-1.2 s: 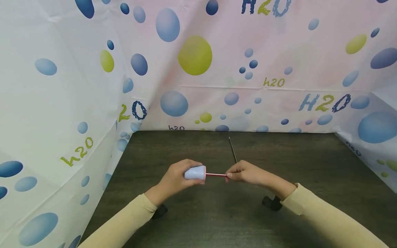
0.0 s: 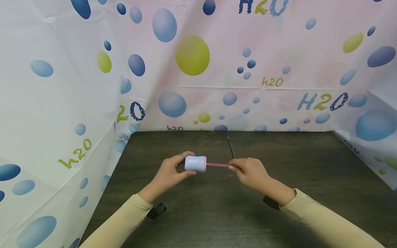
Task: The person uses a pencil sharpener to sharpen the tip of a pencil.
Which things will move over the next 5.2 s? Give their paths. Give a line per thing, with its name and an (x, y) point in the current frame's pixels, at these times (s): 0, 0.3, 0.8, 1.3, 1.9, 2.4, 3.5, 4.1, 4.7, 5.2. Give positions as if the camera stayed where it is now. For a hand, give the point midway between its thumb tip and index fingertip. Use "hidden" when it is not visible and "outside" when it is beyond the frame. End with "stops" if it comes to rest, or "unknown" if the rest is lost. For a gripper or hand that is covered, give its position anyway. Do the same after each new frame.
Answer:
right hand: (227, 169) (228, 169) (229, 162) (227, 169) (226, 171) (231, 163) (230, 156) (227, 172) (230, 161) (226, 166)

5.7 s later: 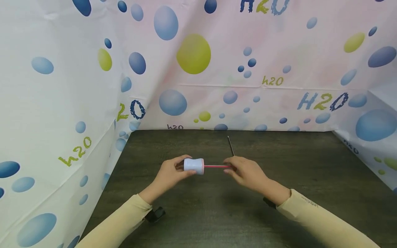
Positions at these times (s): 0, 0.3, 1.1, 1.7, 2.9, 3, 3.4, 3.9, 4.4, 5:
red striped pencil: (223, 167) (224, 165) (222, 159) (224, 164) (225, 167) (225, 168) (224, 169) (222, 167) (223, 167) (221, 161)
right hand: (223, 168) (229, 162) (226, 159) (225, 164) (226, 167) (225, 170) (225, 170) (227, 166) (225, 171) (227, 163)

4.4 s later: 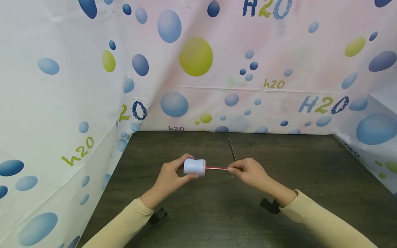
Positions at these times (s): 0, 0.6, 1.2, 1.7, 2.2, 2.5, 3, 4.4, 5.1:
right hand: (226, 173) (228, 165) (227, 173) (229, 165) (230, 172) (232, 179) (233, 170) (231, 176) (230, 167)

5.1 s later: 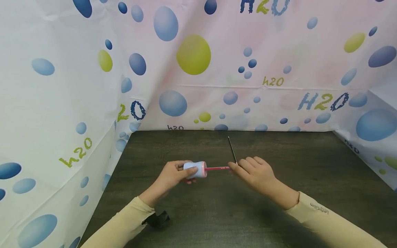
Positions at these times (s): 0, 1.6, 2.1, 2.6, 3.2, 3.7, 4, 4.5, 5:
red striped pencil: (225, 168) (226, 172) (223, 166) (224, 167) (225, 169) (228, 178) (225, 166) stops
right hand: (229, 166) (228, 176) (227, 166) unknown

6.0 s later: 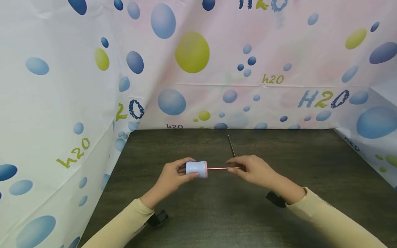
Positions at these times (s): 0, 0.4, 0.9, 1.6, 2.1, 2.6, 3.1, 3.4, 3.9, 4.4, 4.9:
light blue pencil sharpener with pink cap: (197, 169) (196, 169) (201, 177) (196, 168) (197, 171) (190, 165) (189, 163) (187, 162) (181, 160) (177, 163) (179, 165)
left hand: (196, 169) (196, 167) (200, 176) (196, 168) (197, 173) (191, 167) (189, 164) (187, 163) (182, 161) (178, 163) (178, 165)

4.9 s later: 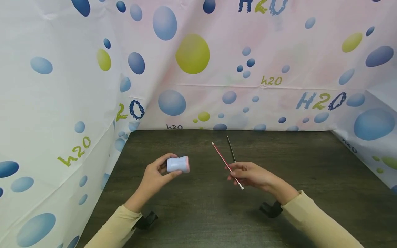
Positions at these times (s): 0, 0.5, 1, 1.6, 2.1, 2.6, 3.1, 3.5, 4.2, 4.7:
red striped pencil: (227, 165) (222, 160) (217, 152) (212, 149) (210, 148) stops
right hand: (228, 172) (222, 165) (217, 158) (211, 153) (210, 153) (208, 155) (208, 154) (208, 156) (208, 155) (208, 162)

